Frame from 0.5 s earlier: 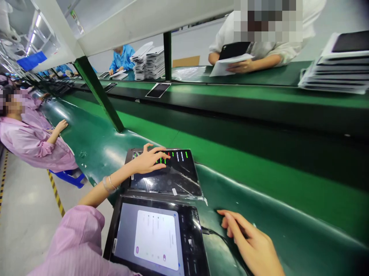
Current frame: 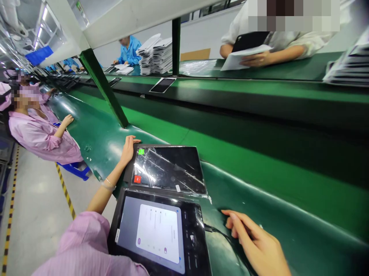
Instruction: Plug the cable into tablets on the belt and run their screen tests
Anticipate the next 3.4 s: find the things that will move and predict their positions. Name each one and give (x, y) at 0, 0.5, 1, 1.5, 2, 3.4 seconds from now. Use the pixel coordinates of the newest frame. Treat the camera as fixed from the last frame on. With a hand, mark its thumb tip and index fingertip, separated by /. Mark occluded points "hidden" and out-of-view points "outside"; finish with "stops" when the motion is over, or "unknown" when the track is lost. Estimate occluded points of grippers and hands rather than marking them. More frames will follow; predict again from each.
left hand: (131, 138)/(136, 139) (134, 139)/(137, 141) (132, 153)/(130, 146) (127, 167)/(125, 156) (125, 182)/(123, 167) (159, 263)/(153, 223)

